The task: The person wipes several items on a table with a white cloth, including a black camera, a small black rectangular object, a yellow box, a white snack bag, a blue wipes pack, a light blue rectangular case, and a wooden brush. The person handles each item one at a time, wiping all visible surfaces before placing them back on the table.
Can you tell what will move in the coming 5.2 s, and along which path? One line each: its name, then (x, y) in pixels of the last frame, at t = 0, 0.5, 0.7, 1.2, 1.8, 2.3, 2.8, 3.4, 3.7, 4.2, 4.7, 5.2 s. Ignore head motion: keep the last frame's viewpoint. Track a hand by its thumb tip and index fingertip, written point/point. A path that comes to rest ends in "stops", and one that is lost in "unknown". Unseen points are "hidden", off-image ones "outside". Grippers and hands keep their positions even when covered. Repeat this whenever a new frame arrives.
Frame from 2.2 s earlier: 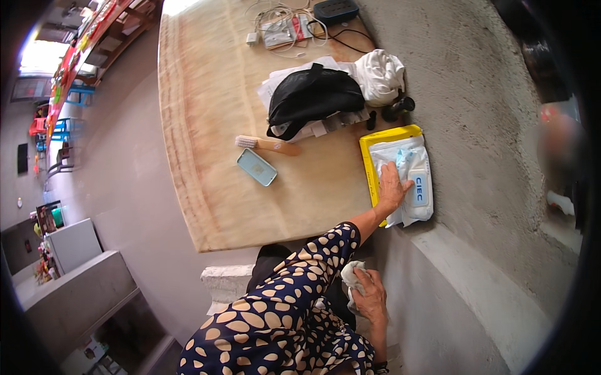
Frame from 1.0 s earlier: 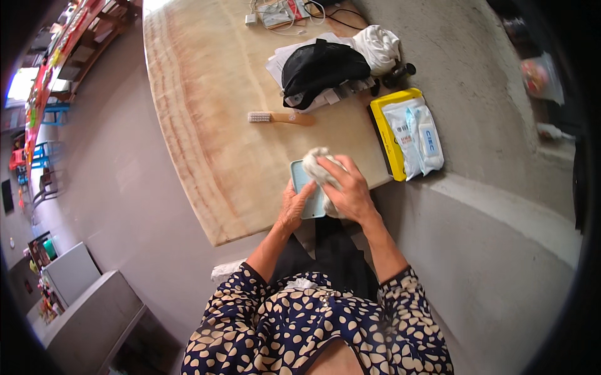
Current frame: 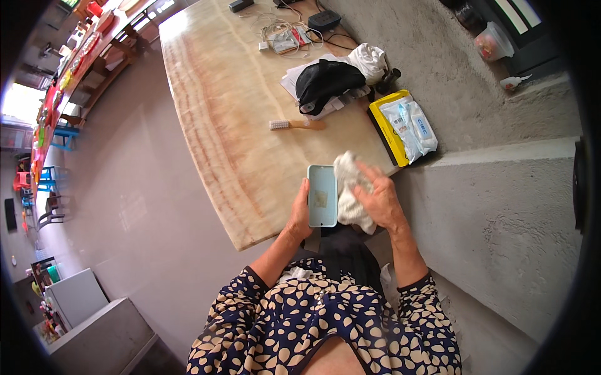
white cleaning cloth: (350, 189) (311, 189) (308, 209) (302, 180) (322, 178) (324, 196) (319, 234) (349, 175) (327, 208) (369, 221) (389, 205) (387, 202)
light blue rectangular scrub brush: (322, 196) (309, 203) (309, 201) (302, 205) (300, 193) (303, 192) (303, 186) (312, 197) (315, 176) (346, 153) (365, 134) (362, 125)
left hand: (305, 179)/(327, 178) (296, 182)/(313, 177) (293, 185)/(311, 184) (284, 178)/(307, 173) (291, 181)/(302, 176) (286, 176)/(304, 176) (308, 182)/(300, 166) (317, 201)/(307, 177) (313, 172)/(305, 166) (341, 155)/(334, 157) (365, 142)/(352, 141) (316, 141)/(305, 128)
right hand: (351, 189)/(352, 163) (315, 218)/(304, 186) (317, 230)/(303, 213) (308, 199)/(296, 177) (329, 188)/(320, 163) (329, 212)/(316, 189) (329, 240)/(311, 221) (350, 196)/(343, 170) (329, 224)/(319, 199) (372, 230)/(365, 209) (394, 213)/(389, 195) (391, 209)/(386, 192)

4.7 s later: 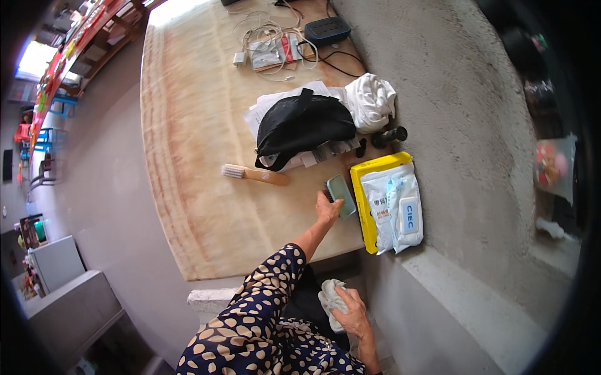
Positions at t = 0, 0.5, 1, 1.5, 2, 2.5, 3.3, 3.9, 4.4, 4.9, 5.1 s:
white cleaning cloth: (332, 299) (331, 295) (309, 297) (256, 262) (247, 272) (264, 276) (224, 281) (226, 290) (207, 317) (222, 297) (208, 303)
wooden brush with white bristles: (255, 174) (255, 174) (261, 192) (271, 251) (245, 268) (225, 289) (203, 312) (211, 307) (213, 297) (213, 307) (206, 299)
left hand: (341, 199)/(328, 193) (278, 193)/(268, 176) (254, 202)/(249, 190) (265, 275)/(259, 259) (245, 285)/(232, 267) (226, 300)/(225, 285) (202, 310)/(219, 292) (201, 290)/(225, 291) (208, 281)/(223, 282) (208, 291)/(228, 291) (208, 286)/(224, 288)
right hand: (333, 309)/(336, 288) (333, 304)/(335, 283) (314, 305)/(316, 285) (265, 280)/(249, 264) (253, 290)/(234, 276) (257, 285)/(243, 274) (231, 296)/(211, 285) (231, 306)/(213, 291) (215, 331)/(198, 318) (229, 311)/(212, 300) (219, 313)/(202, 302)

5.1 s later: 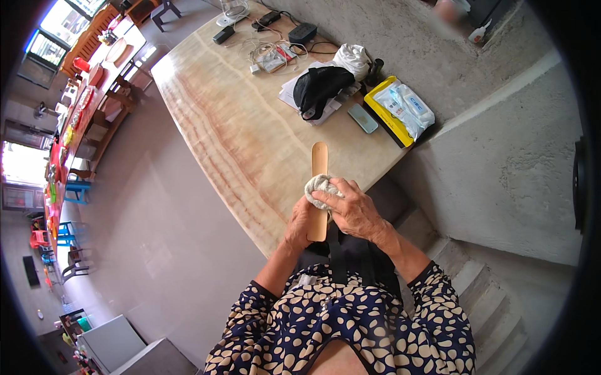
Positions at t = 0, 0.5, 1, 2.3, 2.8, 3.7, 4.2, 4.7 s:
white cleaning cloth: (322, 191) (323, 164) (323, 232) (374, 159) (392, 157) (370, 149) (368, 213) (385, 150)
wooden brush with white bristles: (318, 192) (324, 196) (303, 181) (351, 199) (370, 155) (353, 146) (340, 146) (357, 170)
left hand: (313, 189)/(325, 191) (318, 193)/(329, 191) (297, 176)/(306, 171) (352, 201)/(356, 200) (354, 166)/(348, 157) (350, 149)/(364, 149) (341, 153)/(343, 147) (357, 179)/(357, 171)
right hand: (334, 203)/(317, 189) (333, 182)/(319, 167) (337, 241)/(318, 234) (377, 158)/(374, 137) (396, 150)/(396, 136) (366, 154)/(367, 133) (370, 209)/(359, 190) (386, 156)/(382, 133)

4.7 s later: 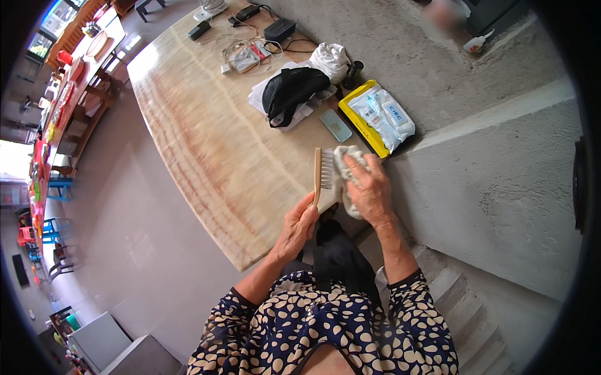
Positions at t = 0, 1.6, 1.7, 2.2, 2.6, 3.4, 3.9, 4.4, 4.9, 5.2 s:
white cleaning cloth: (348, 175) (373, 180) (326, 196) (372, 164) (351, 179) (369, 215) (383, 204) (373, 198) (350, 183) (303, 202)
wooden brush with white bristles: (316, 194) (311, 204) (337, 184) (319, 207) (328, 199) (337, 140) (340, 128) stops
left hand: (315, 205)/(318, 193) (305, 215)/(298, 206) (312, 213)/(305, 209) (313, 217)/(314, 205) (324, 206)/(330, 214) (336, 149)/(333, 144) (336, 138)/(331, 138) (326, 140)/(319, 141) (285, 203)/(282, 204) (262, 235)/(256, 233)
right hand: (349, 180)/(346, 156) (369, 195)/(363, 174) (335, 213)/(322, 199) (367, 181)/(359, 165) (349, 185)/(360, 158) (368, 216)/(369, 197) (384, 207)/(382, 189) (373, 195)/(376, 182) (344, 188)/(352, 172) (304, 218)/(299, 202)

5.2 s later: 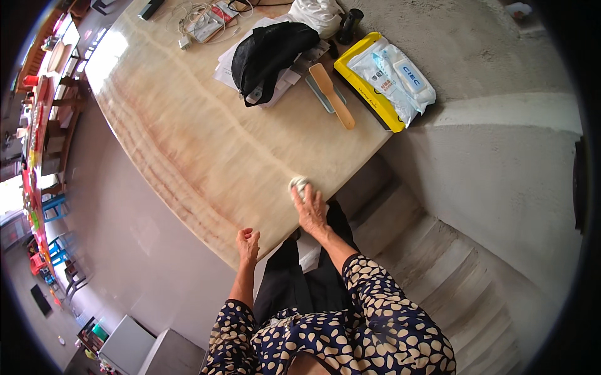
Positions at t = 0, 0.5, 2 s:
white cleaning cloth: (300, 188) (340, 171) (250, 230)
left hand: (258, 231)/(251, 229) (271, 243)/(247, 230) (262, 306)/(262, 305)
right hand: (304, 207)/(295, 190) (339, 171)/(341, 150) (257, 228)/(256, 228)

